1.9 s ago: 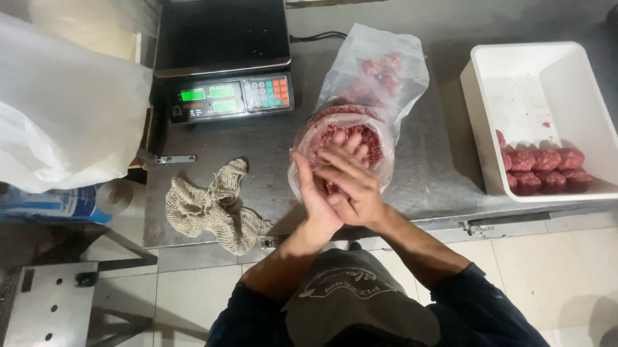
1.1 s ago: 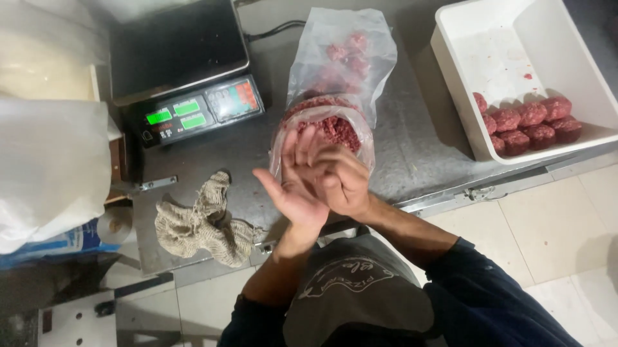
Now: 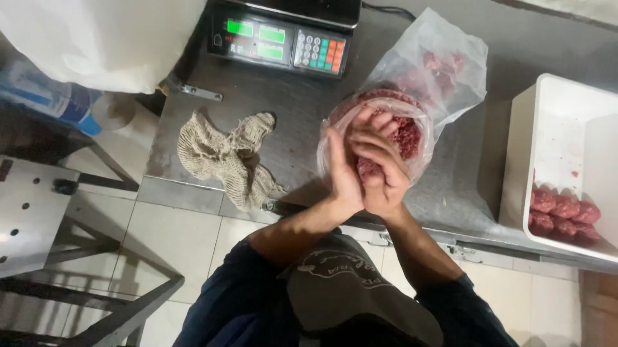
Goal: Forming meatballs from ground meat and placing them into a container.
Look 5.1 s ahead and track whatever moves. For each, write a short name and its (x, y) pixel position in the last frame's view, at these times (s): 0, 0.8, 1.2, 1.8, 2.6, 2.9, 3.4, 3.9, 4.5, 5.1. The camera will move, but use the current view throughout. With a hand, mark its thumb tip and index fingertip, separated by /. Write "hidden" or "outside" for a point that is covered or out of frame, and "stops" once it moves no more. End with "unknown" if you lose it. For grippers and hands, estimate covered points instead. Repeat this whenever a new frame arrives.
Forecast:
round raw meatball: (369, 169) (370, 163) (380, 165) (378, 173) (363, 163) (380, 159) (370, 151) (387, 162) (388, 171) (410, 169)
left hand: (319, 133)/(366, 111) (333, 128)/(369, 117) (342, 123)/(389, 117) (342, 126)/(393, 120) (344, 133)/(402, 128) (348, 127)/(384, 131) (343, 119)/(381, 121) (390, 158)/(401, 139) (380, 178)/(408, 145) (393, 192)/(426, 122)
right hand: (370, 185)/(357, 156) (387, 160)/(373, 145) (427, 156)/(385, 141) (394, 177)/(382, 138) (372, 197)/(379, 150) (392, 194)/(408, 138) (397, 175)/(399, 110) (438, 154)/(403, 117) (438, 151)/(394, 118) (455, 145)/(396, 120)

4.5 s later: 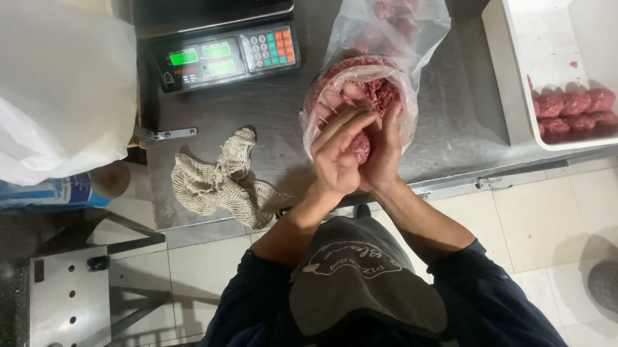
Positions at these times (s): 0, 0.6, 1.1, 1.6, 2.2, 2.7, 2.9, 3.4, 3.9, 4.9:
round raw meatball: (357, 147) (377, 137) (390, 137) (383, 129) (357, 137) (379, 124) (397, 116) (551, 68) (523, 91) (535, 96)
left hand: (346, 160)/(369, 114) (364, 170)/(379, 84) (402, 150)/(397, 91) (370, 141)/(355, 71) (297, 116)/(341, 85) (333, 103)/(367, 105) (381, 105)/(403, 87) (354, 135)/(355, 106) (349, 125)/(338, 109) (321, 117)/(311, 105)
right hand: (402, 108)/(348, 90) (420, 96)/(354, 90) (423, 88)/(361, 91) (415, 88)/(356, 95) (398, 116)/(344, 114) (431, 127)/(407, 78) (454, 86)/(412, 70) (543, 65)/(548, 52) (518, 78)/(516, 75) (333, 141)/(333, 121)

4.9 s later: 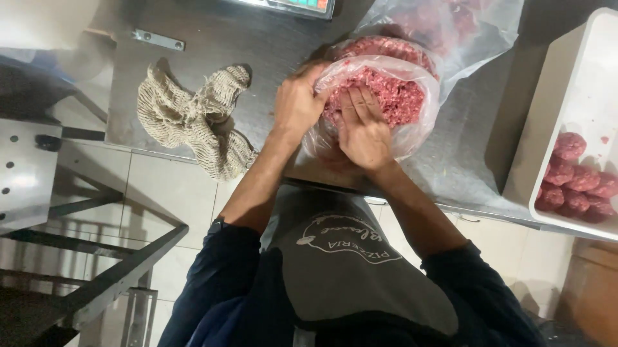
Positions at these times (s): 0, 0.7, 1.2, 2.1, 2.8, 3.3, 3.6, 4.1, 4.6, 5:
handful of ground meat: hidden (345, 122) (331, 126) (352, 140) (346, 141) outside hidden hidden hidden hidden
left hand: (334, 83)/(328, 65) (334, 98)/(320, 72) (320, 128)/(312, 112) (323, 96)/(362, 95) (326, 103)/(375, 108) outside unknown
right hand: (338, 116)/(345, 93) (347, 149)/(347, 133) (326, 152)/(332, 127) (345, 148)/(353, 131) (346, 145)/(344, 137) (396, 152)/(397, 125) (387, 153)/(389, 138) (358, 155)/(365, 134) (367, 161)/(363, 142) (369, 168)/(360, 152)

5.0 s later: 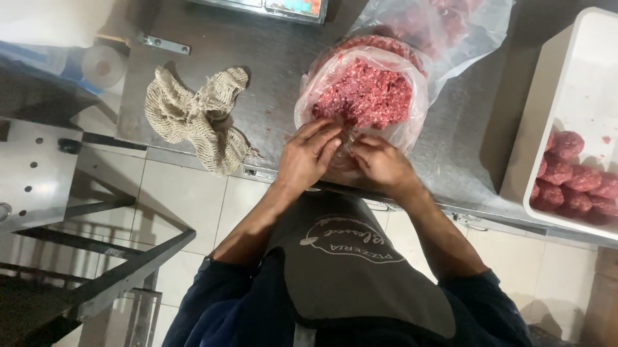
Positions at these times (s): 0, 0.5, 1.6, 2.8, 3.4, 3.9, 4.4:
small pinch of ground meat: hidden hidden hidden hidden (369, 119) (357, 133) (350, 131)
left hand: (337, 142)/(337, 129) (337, 127)/(349, 130) unknown
right hand: (362, 161)/(353, 145) (353, 144)/(352, 130) (380, 145)/(384, 126) (360, 133)/(357, 117) (369, 132)/(366, 115) (362, 145)/(360, 132) (355, 135)/(353, 122)

